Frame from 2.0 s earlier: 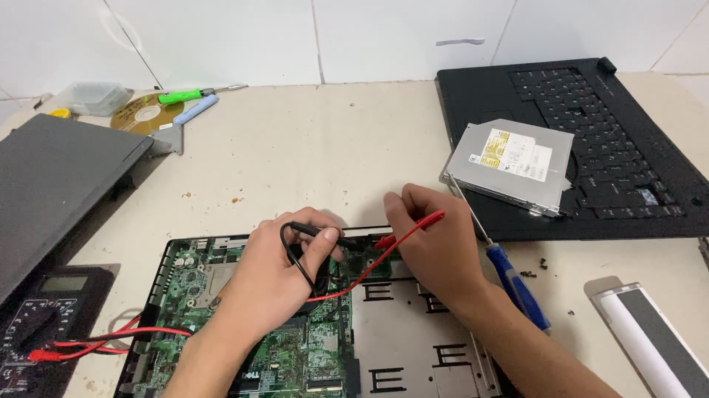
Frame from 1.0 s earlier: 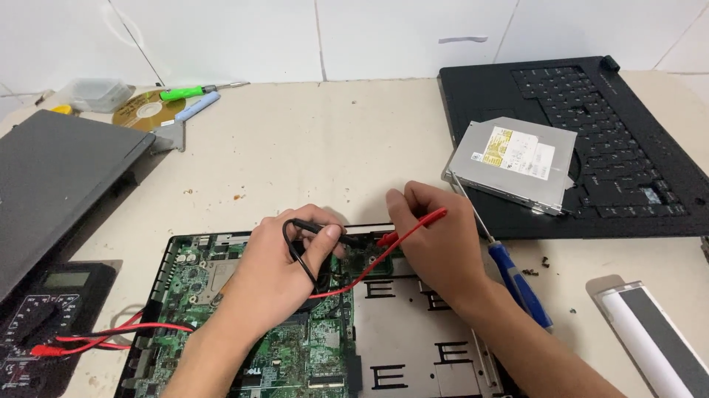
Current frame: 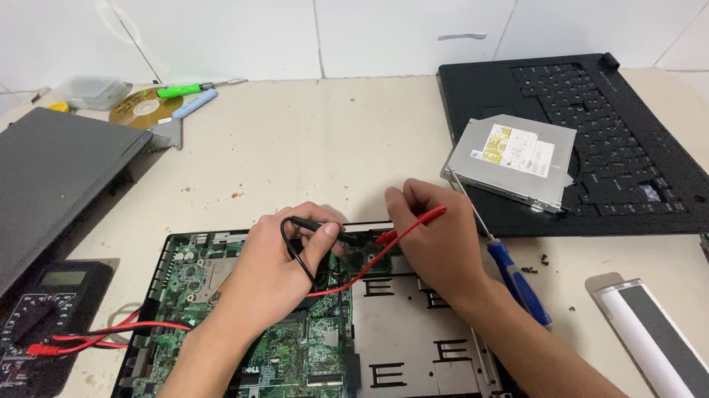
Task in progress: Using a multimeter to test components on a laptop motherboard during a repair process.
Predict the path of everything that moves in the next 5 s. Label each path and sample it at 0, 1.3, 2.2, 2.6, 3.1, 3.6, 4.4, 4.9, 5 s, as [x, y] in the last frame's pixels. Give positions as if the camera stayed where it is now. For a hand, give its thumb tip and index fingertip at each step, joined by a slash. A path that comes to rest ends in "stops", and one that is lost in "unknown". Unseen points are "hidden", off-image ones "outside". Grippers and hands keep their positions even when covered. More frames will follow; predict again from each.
red multimeter probe: [410, 228] [410, 228] [410, 228] [410, 227] [411, 227] [411, 228] [411, 228] [419, 221] [423, 219]
right hand: [390, 191]/[415, 230] [390, 191]/[412, 231] [389, 192]/[412, 231] [390, 192]/[416, 231] [390, 191]/[414, 231] [391, 191]/[412, 231] [393, 189]/[412, 232] [403, 183]/[415, 230] [407, 180]/[416, 229]

